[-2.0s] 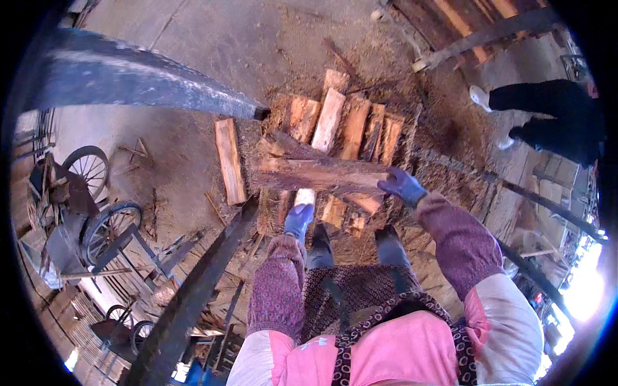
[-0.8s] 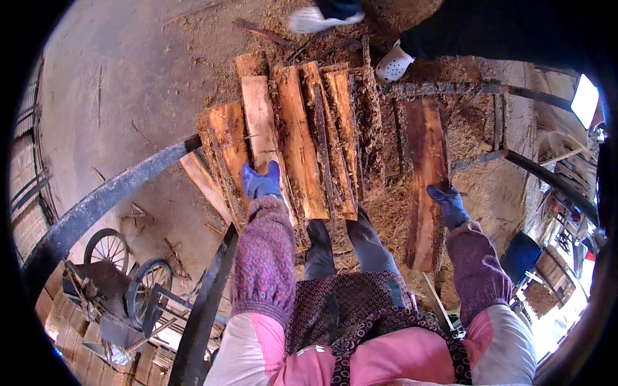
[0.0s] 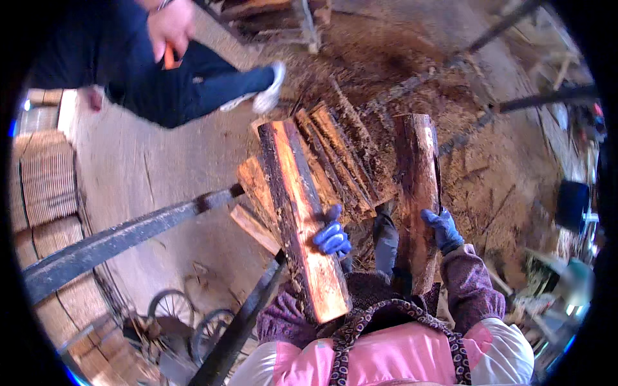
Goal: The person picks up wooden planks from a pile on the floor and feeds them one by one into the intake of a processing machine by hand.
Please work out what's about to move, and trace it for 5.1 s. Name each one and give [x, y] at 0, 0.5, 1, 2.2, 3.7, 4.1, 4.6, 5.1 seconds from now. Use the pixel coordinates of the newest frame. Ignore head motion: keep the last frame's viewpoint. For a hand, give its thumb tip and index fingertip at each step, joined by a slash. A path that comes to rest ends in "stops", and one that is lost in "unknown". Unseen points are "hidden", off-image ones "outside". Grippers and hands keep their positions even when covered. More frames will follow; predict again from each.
dark bark-covered plank: [417, 198] [406, 182] [462, 232] [444, 321] [560, 201] [560, 201] hidden hidden
pale plank with dark bark edges: [302, 218] [369, 187] hidden hidden hidden hidden hidden hidden
orange plank with grey bark edge: [259, 193] [259, 193] [259, 193] [259, 193] [259, 193] [259, 193] [259, 193] [266, 66]
left hand: [313, 216]/[340, 212] [348, 227]/[353, 212] [452, 275]/[482, 241] [445, 338]/[450, 333] [366, 178]/[361, 172] [339, 134]/[336, 141] [309, 117]/[302, 117] [285, 87]/[256, 91]
right hand: [423, 213]/[421, 206] [398, 264]/[406, 231] [463, 296]/[475, 276] [429, 353]/[435, 343] [443, 261]/[439, 257] [442, 149]/[435, 152] [375, 69]/[374, 78] [353, 102]/[352, 109]

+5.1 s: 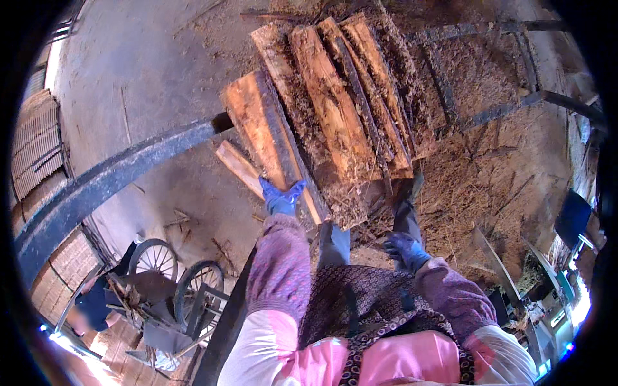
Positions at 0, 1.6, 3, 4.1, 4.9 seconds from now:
orange plank with grey bark edge: [273, 143] [465, 75] stops
reddish bark slab with orange patch: [331, 104] [331, 104] [402, 128] [461, 114] [429, 160]
left hand: [303, 181]/[260, 175] [335, 122]/[301, 107] [395, 182]/[401, 183] [419, 194]/[411, 183] [415, 223]/[424, 224]
right hand: [391, 234]/[387, 234] [399, 127]/[400, 125] [428, 189]/[414, 188] [478, 209]/[465, 199] [448, 247]/[440, 215]

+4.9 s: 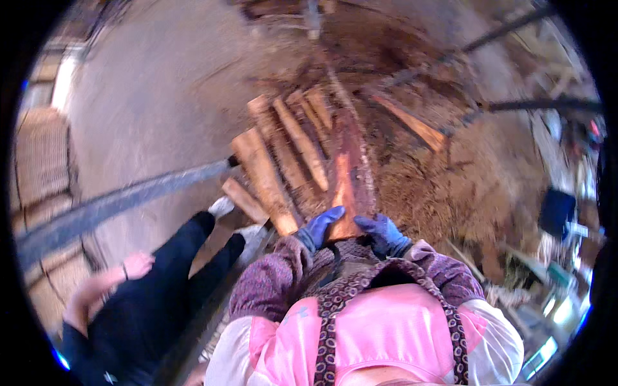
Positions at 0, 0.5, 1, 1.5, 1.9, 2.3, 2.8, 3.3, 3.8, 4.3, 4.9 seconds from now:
reddish bark slab with orange patch: [350, 176] [319, 184] [311, 181] [306, 186] [310, 183] [312, 185] [298, 282] [250, 343] hidden hidden hidden
stack of wide pale planks: [266, 181] [266, 181] [266, 181] [266, 181] [266, 181] [266, 181] [266, 181] [266, 181] [266, 181] [263, 168] [269, 176]
left hand: [342, 209]/[353, 214] [325, 199]/[335, 198] [313, 193]/[327, 193] [316, 202]/[318, 191] [328, 203]/[315, 186] [327, 208]/[315, 188] [311, 311]/[297, 296] [258, 339]/[261, 333] [296, 220]/[295, 215] [256, 184]/[266, 187] [272, 204]/[278, 199]
right hand: [362, 220]/[360, 206] [370, 191]/[367, 199] [364, 198]/[359, 199] [364, 197]/[362, 194] [361, 200]/[359, 193] [364, 200]/[362, 193] [341, 176]/[340, 176] [282, 232]/[280, 227] [360, 233]/[360, 234] [286, 192]/[289, 186] [299, 195]/[301, 190]

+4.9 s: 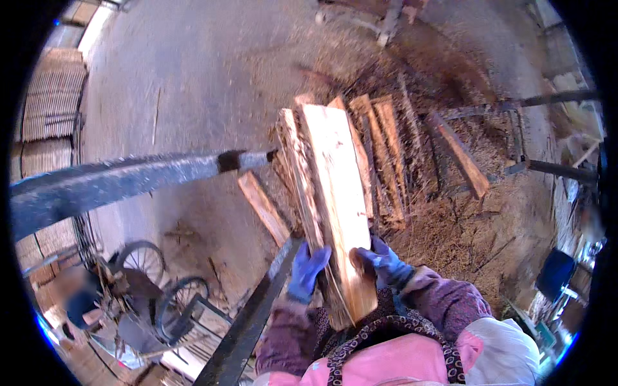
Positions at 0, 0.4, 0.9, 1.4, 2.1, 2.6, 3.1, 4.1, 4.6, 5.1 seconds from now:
stack of wide pale planks: [331, 210] [401, 250] [496, 362] [493, 364] hidden hidden hidden hidden hidden hidden
sawdust-covered pale plank: [326, 149] [326, 149] [326, 149] [326, 149] [326, 149] [325, 127] [390, 119] hidden hidden hidden
broad pale plank with bark edge: [359, 154] [359, 154] [359, 154] [359, 154] [359, 154] [342, 127] [473, 162] [526, 359] hidden hidden
bundle of bark-edged planks: [377, 157] [377, 157] [377, 157] [377, 157] [377, 157] [377, 157] [377, 157] [377, 157] [377, 157] [352, 98]
left hand: [321, 242]/[327, 235] [349, 263]/[364, 258] [462, 339]/[494, 314] [471, 380]/[490, 363] [337, 203]/[334, 203] [333, 149]/[317, 154] [352, 180]/[347, 168] [448, 331]/[462, 309] [268, 153]/[268, 155] [330, 95]/[332, 101]
right hand: [357, 236]/[354, 227] [415, 246]/[386, 241] [475, 367]/[488, 351] [500, 362]/[501, 360] [399, 240]/[409, 223] [355, 184]/[365, 184] [448, 240]/[441, 236] [511, 351]/[510, 360] [385, 187]/[397, 181] [366, 151]/[376, 152]

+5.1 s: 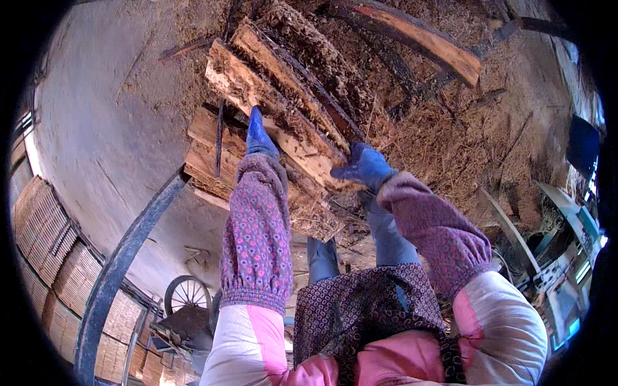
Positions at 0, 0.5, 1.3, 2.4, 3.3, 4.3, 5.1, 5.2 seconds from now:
bundle of bark-edged planks: [280, 108] [352, 176] [533, 322] hidden hidden hidden hidden hidden
pair of bark-edged planks: hidden [274, 81] [274, 81] [279, 101] [511, 338] hidden hidden hidden
stack of flat tan planks: hidden hidden hidden hidden [320, 51] [320, 51] [367, 137] [443, 185]
left hand: [253, 112]/[261, 110] [343, 196]/[349, 169] [429, 286]/[438, 248] [266, 100]/[277, 107] [471, 333]/[502, 292] [306, 156]/[306, 148] [342, 113]/[340, 98] [414, 146]/[390, 101]
right hand: [335, 174]/[349, 155] [428, 221]/[421, 193] [535, 358]/[536, 353] [333, 125]/[336, 120] [480, 350]/[490, 335] [378, 99]/[389, 87] [385, 194]/[382, 155] [404, 233]/[442, 180]

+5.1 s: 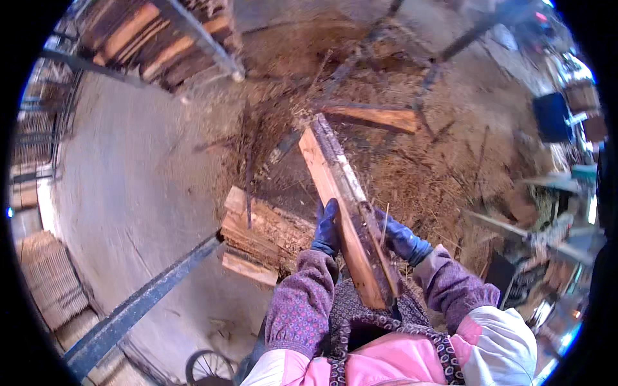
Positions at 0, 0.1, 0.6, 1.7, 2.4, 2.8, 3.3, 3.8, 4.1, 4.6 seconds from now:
stack of flat tan planks: [350, 212] [386, 219] hidden hidden hidden hidden hidden hidden hidden hidden
pair of orange planks with dark bark: [270, 224] [270, 224] [270, 224] [270, 224] [281, 239] [341, 259] [554, 307] hidden hidden hidden
wide sawdust-covered planks: hidden hidden hidden hidden hidden [277, 260] [277, 260] [277, 260] [277, 260] [247, 222]
left hand: [336, 204]/[334, 194] [374, 208]/[357, 189] [499, 300]/[518, 267] [303, 254]/[294, 254] [296, 258]/[292, 256] [324, 255]/[335, 248] [453, 267]/[455, 251] [304, 237]/[299, 234] [270, 253]/[274, 261] [260, 243]/[270, 236]
right hand: [374, 240]/[367, 220] [388, 254]/[405, 218] [555, 327]/[558, 315] [338, 257]/[335, 247] [299, 221]/[301, 213] [360, 274]/[354, 259] [548, 307]/[549, 293] [345, 258]/[346, 230] [313, 251]/[312, 244] [276, 220]/[279, 217]

